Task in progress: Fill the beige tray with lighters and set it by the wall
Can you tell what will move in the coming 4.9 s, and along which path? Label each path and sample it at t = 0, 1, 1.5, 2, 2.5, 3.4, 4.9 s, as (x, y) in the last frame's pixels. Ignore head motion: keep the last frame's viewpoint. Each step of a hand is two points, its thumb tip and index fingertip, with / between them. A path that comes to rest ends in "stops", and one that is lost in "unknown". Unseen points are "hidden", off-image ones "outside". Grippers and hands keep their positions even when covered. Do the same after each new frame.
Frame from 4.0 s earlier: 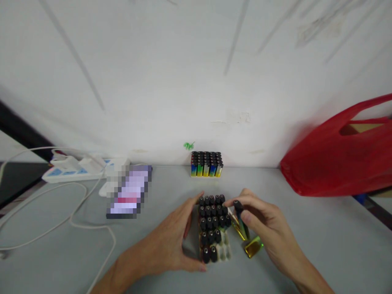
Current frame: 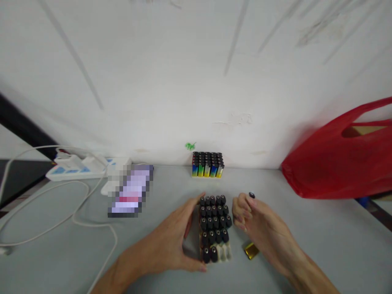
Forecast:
gold-yellow lighter with black cap: (252, 197) (245, 223) (231, 234) (230, 234) (231, 234) (229, 229) (229, 229)
green-gold lighter with black cap: (252, 250) (252, 250) (252, 250) (252, 250) (252, 250) (252, 250) (247, 206)
right hand: (245, 196)/(249, 216) (242, 209)/(231, 212) (224, 243)/(220, 233) (224, 238)/(227, 230) (225, 240)/(232, 233) unknown

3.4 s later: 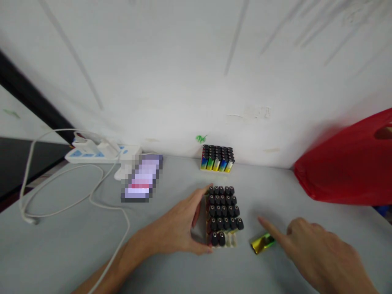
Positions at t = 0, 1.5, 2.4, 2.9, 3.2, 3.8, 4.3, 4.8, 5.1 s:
green-gold lighter with black cap: (263, 243) (263, 203) (262, 199) (259, 201) (262, 204) (238, 245) (233, 247) (229, 242) (228, 240)

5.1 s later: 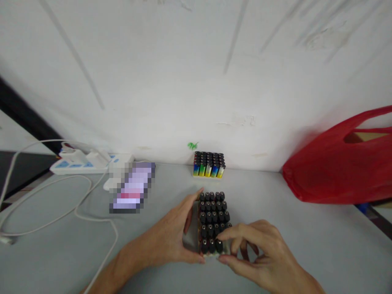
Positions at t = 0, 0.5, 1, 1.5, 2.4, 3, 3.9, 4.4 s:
beige tray of multicolored lighters: (214, 224) (214, 224) (214, 224) (214, 224) (214, 224) (215, 223) (246, 201) (246, 179)
left hand: (207, 269)/(204, 191) (210, 271)/(203, 190) (209, 269)/(204, 190) (208, 271)/(204, 190) (206, 266)/(202, 188) (217, 265)/(200, 187) (198, 231)/(202, 194) (197, 230)/(203, 195)
right hand: (215, 258)/(218, 246) (218, 255)/(220, 247) (218, 254)/(218, 246) (220, 252)/(219, 242) (233, 215)/(230, 216) (211, 260)/(225, 197) (247, 212)/(253, 182) (246, 190)/(255, 169)

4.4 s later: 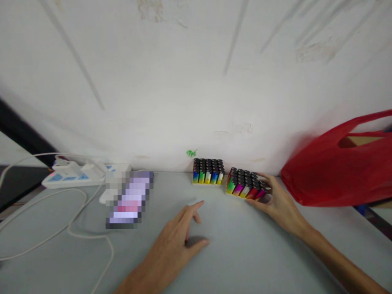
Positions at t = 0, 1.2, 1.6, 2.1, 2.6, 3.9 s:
beige tray of multicolored lighters: (246, 185) (238, 175) stops
right hand: (247, 197)/(255, 175) (238, 184)/(248, 168) (238, 183)/(248, 169) (239, 184)/(248, 170) (236, 185)/(246, 169) (243, 186)/(255, 173)

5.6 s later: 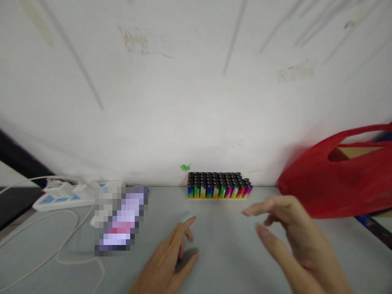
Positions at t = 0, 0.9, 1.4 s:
tray of blue, green and white lighters: (203, 186) (199, 190) (186, 224)
left hand: (189, 252)/(196, 220) (182, 230)/(176, 212) unknown
right hand: (261, 238)/(256, 222) (196, 210)/(193, 185) (173, 239)/(181, 207)

